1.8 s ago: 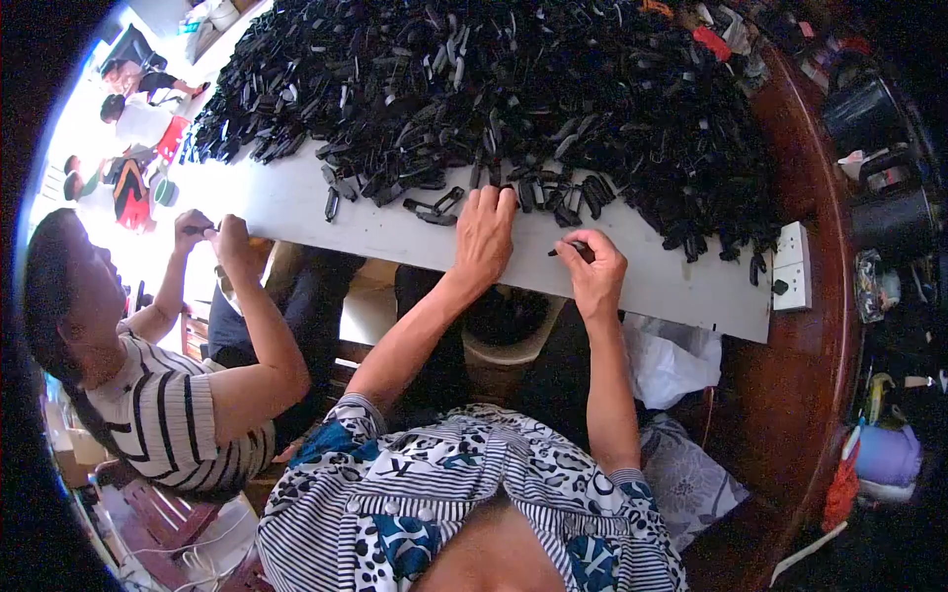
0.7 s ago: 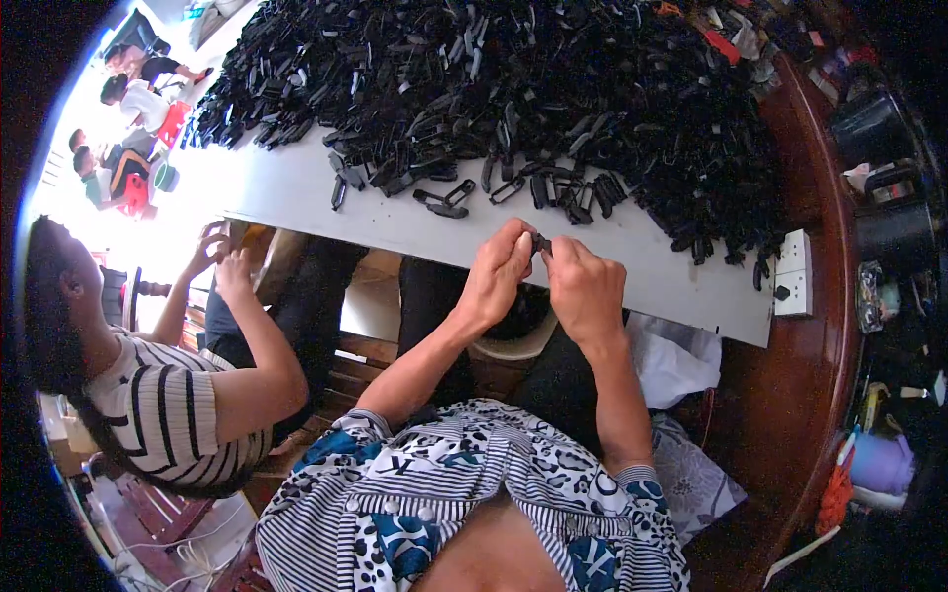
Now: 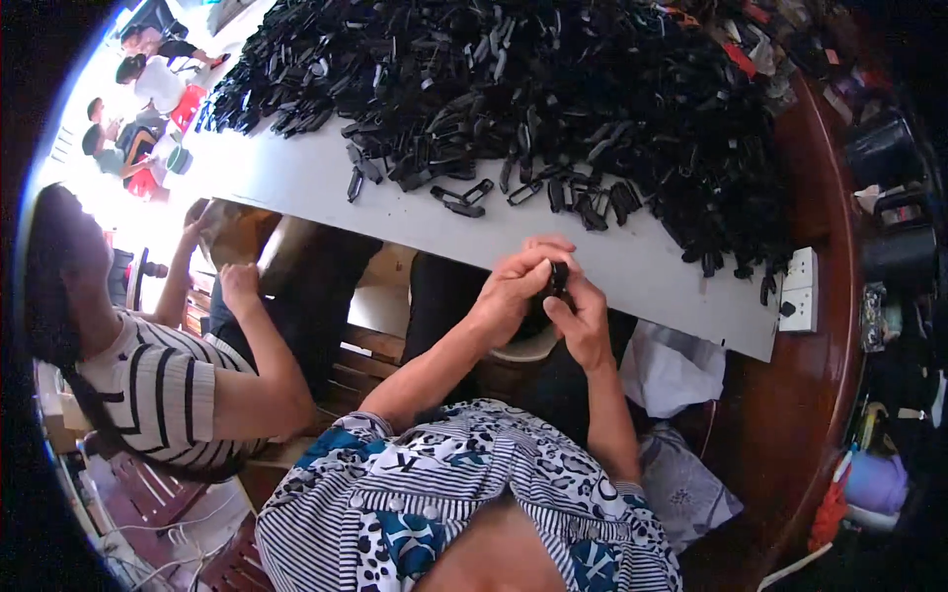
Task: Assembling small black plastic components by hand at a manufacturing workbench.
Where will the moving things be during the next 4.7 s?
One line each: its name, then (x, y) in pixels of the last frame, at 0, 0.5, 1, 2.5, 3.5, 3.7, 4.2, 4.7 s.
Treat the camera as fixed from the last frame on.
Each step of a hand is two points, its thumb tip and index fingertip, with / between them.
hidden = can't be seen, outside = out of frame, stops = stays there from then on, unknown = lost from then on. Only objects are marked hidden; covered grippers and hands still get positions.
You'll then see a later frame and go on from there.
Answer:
black plastic clip frame: hidden hidden hidden (542, 276) (547, 286) (551, 288) (563, 292) hidden
black plastic clip lever: hidden hidden hidden (615, 285) hidden hidden (567, 296) hidden
left hand: (546, 262)/(565, 265) (539, 246)/(536, 232) (551, 206)/(543, 197) (543, 261)/(553, 275) (544, 277)/(542, 290) (547, 278)/(546, 290) (559, 299)/(564, 289) (561, 241)/(570, 229)
right hand: (546, 293)/(549, 278) (531, 316)/(553, 321) (567, 311)/(554, 308) (617, 275)/(597, 275) (562, 303)/(569, 302) (562, 306)/(567, 305) (551, 310)/(557, 299) (581, 278)/(592, 276)

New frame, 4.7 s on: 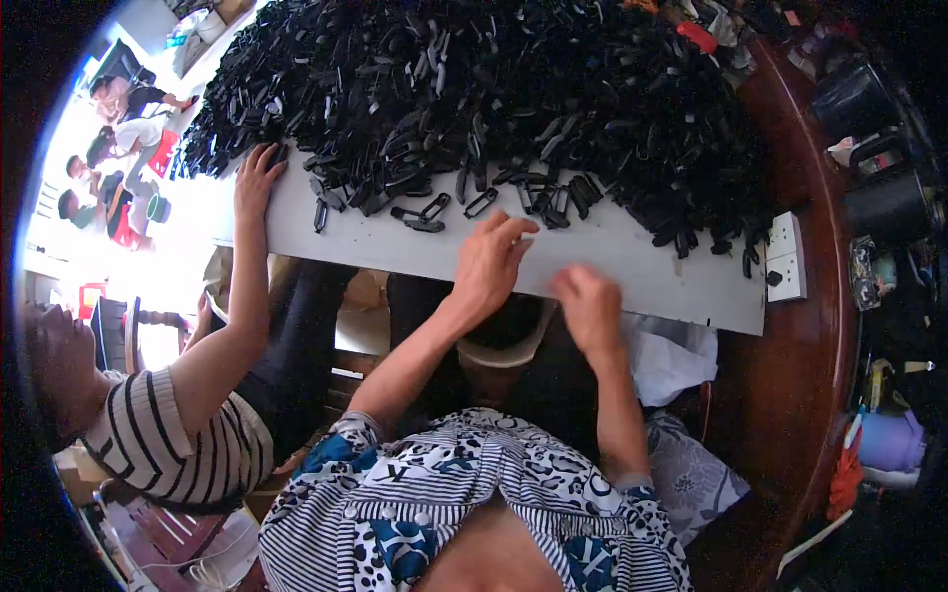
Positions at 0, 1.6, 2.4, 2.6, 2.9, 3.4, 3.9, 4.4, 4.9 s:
black plastic clip frame: hidden (564, 249) (528, 267) (531, 267) (527, 274) (533, 288) hidden hidden hidden
black plastic clip lever: hidden (598, 256) (547, 265) (539, 270) (538, 278) (537, 292) hidden hidden hidden
left hand: (524, 244)/(532, 231) (563, 251)/(578, 235) (523, 240)/(538, 261) (524, 245)/(533, 264) (523, 247)/(527, 266) (529, 279)/(539, 278) (511, 298)/(509, 297) (520, 235)/(516, 222) (517, 225)/(508, 224)
right hand: (550, 278)/(562, 275) (592, 254)/(588, 256) (549, 274)/(562, 274) (549, 280)/(555, 279) (529, 290)/(540, 289) (534, 309)/(524, 285) (509, 324)/(519, 317) (542, 231)/(549, 214) (566, 253)/(569, 232)

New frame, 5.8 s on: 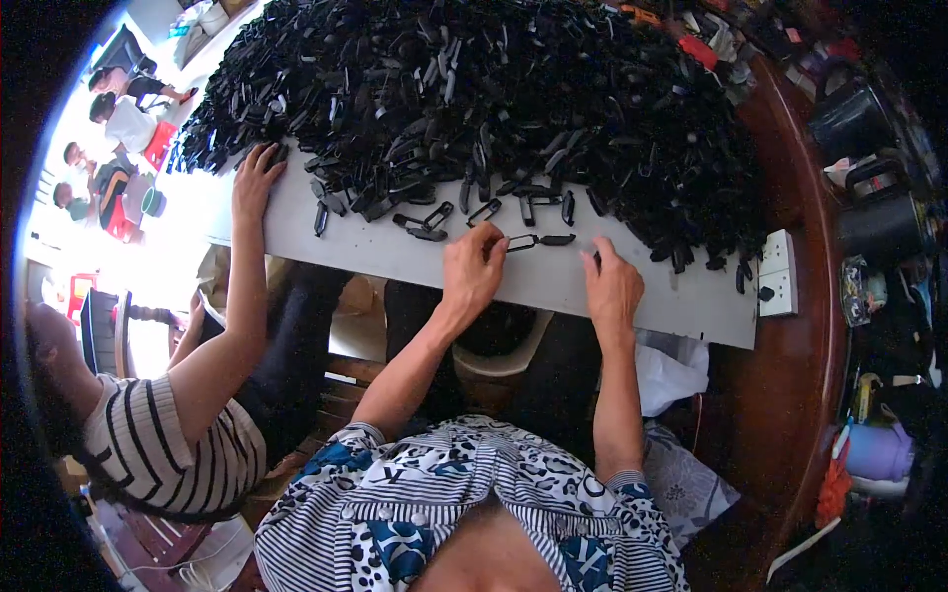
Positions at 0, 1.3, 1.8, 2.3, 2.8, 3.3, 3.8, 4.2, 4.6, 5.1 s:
black plastic clip frame: (520, 243) (548, 250) (548, 243) hidden hidden hidden hidden hidden hidden hidden
black plastic clip lever: (557, 240) (567, 247) (571, 250) (554, 238) (607, 263) (618, 267) (625, 277) (641, 288) (640, 279) (600, 287)
black plastic clip frame: hidden hidden hidden hidden hidden hidden hidden hidden (607, 235) (560, 279)
left hand: (504, 240)/(497, 240) (535, 250)/(541, 261) (536, 242)/(542, 254) (519, 176)/(525, 161) (639, 216)/(650, 190) (594, 251)/(608, 228) (587, 263)/(597, 245) (601, 269)/(610, 257) (608, 230)/(618, 223) (556, 249)/(574, 271)
right hand: (596, 255)/(600, 238) (556, 256)/(571, 232) (557, 247)/(562, 235) (544, 239)/(553, 231) (597, 260)/(611, 247) (612, 263)/(626, 252) (616, 275)/(632, 264) (637, 279)/(633, 276) (635, 269)/(631, 273) (595, 283)/(602, 279)

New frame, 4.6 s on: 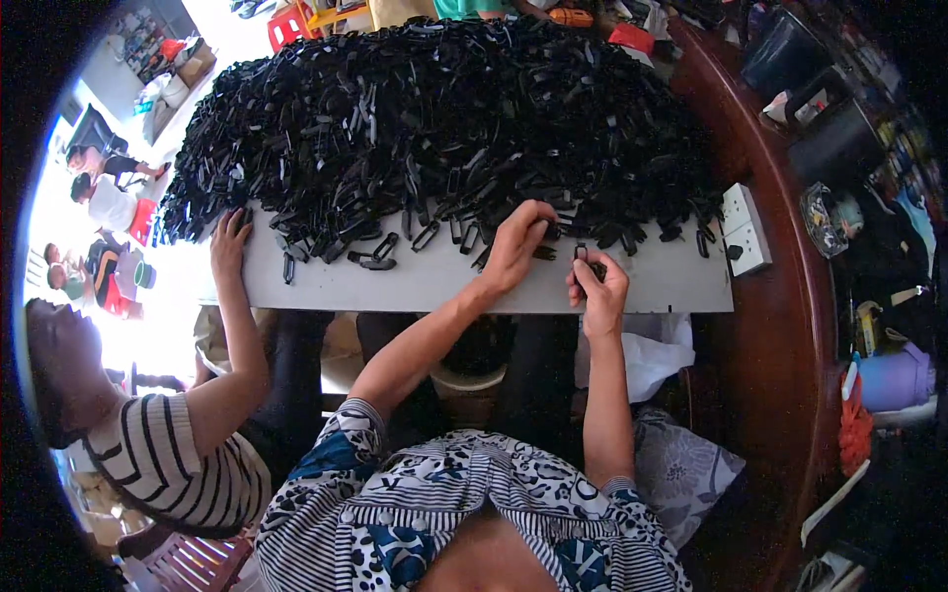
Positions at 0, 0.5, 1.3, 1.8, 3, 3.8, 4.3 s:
black plastic clip lever: (592, 266) (545, 281) (512, 292) (499, 299) hidden hidden hidden
black plastic clip frame: (545, 231) (500, 281) (494, 286) (496, 296) hidden hidden hidden
left hand: (545, 226)/(554, 217) (488, 253)/(513, 271) (487, 269)/(494, 288) (489, 278)/(495, 292) (491, 264)/(481, 251) (484, 295)/(493, 303) (499, 308)/(499, 313)
right hand: (581, 258)/(579, 263) (536, 278)/(542, 273) (510, 295)/(519, 286) (496, 318)/(505, 305) (506, 345)/(511, 334) (512, 324)/(513, 303) (498, 315)/(509, 302)

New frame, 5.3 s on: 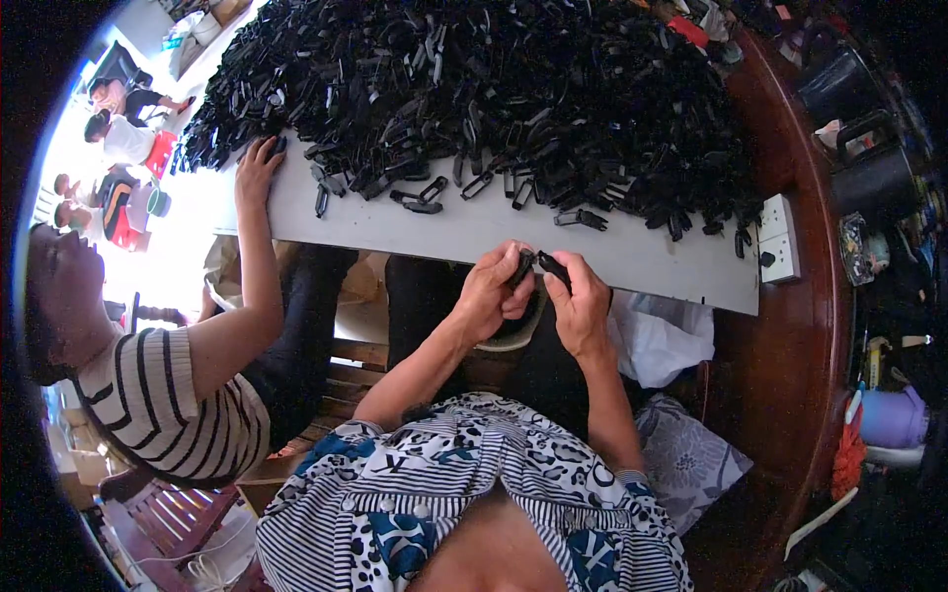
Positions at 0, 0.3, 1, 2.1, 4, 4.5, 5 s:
black plastic clip frame: (520, 268) (518, 269) (521, 267) (542, 276) hidden hidden hidden
black plastic clip frame: (581, 219) (581, 219) (581, 219) (581, 219) (585, 254) (535, 264) (535, 261)
black plastic clip lever: hidden hidden hidden hidden (618, 246) (571, 262) (545, 262)
left hand: (510, 241)/(535, 258) (508, 244)/(528, 264) (513, 245)/(525, 262) (533, 253)/(549, 263) (587, 257)/(588, 246) (524, 235)/(545, 253) (528, 246)/(533, 263)
right hand: (549, 272)/(556, 258) (540, 276)/(546, 257) (536, 275)/(546, 265) (530, 295)/(535, 265) (621, 250)/(617, 240) (566, 265)/(575, 260) (550, 270)/(562, 273)

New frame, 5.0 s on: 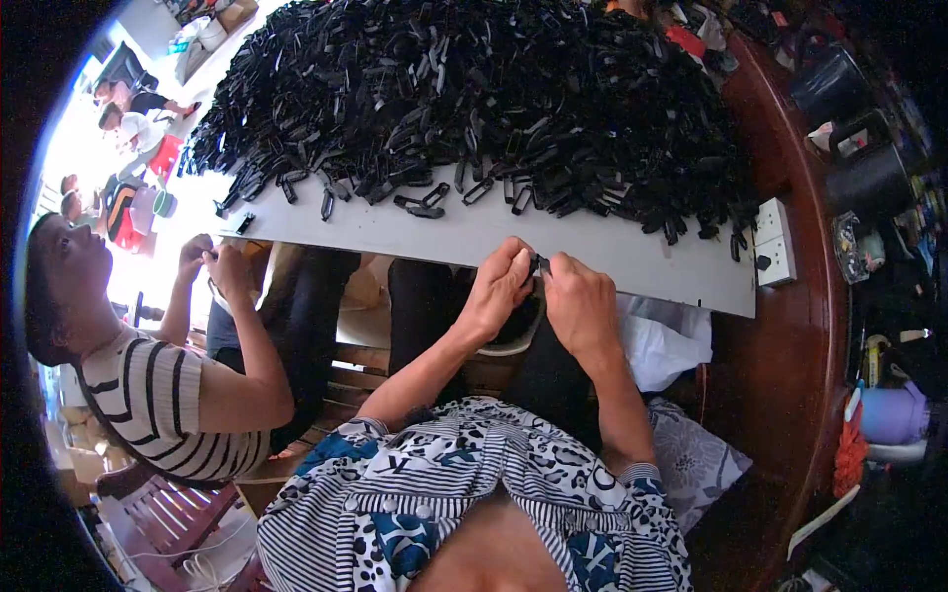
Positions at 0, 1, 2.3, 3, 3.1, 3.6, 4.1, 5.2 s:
black plastic clip lever: hidden hidden (576, 266) (556, 275) (553, 276) (540, 281) hidden hidden
left hand: (526, 249)/(532, 266) (526, 285)/(526, 288) (529, 254)/(547, 266) (525, 260)/(527, 276) (526, 261)/(528, 276) (526, 275)/(535, 274) (561, 233)/(569, 211) (560, 235)/(560, 214)
right hand: (548, 273)/(560, 276) (512, 308)/(527, 304) (574, 268)/(576, 252) (546, 282)/(550, 282) (543, 286)/(547, 285) (530, 297)/(528, 287) (501, 318)/(522, 313) (619, 227)/(621, 217)

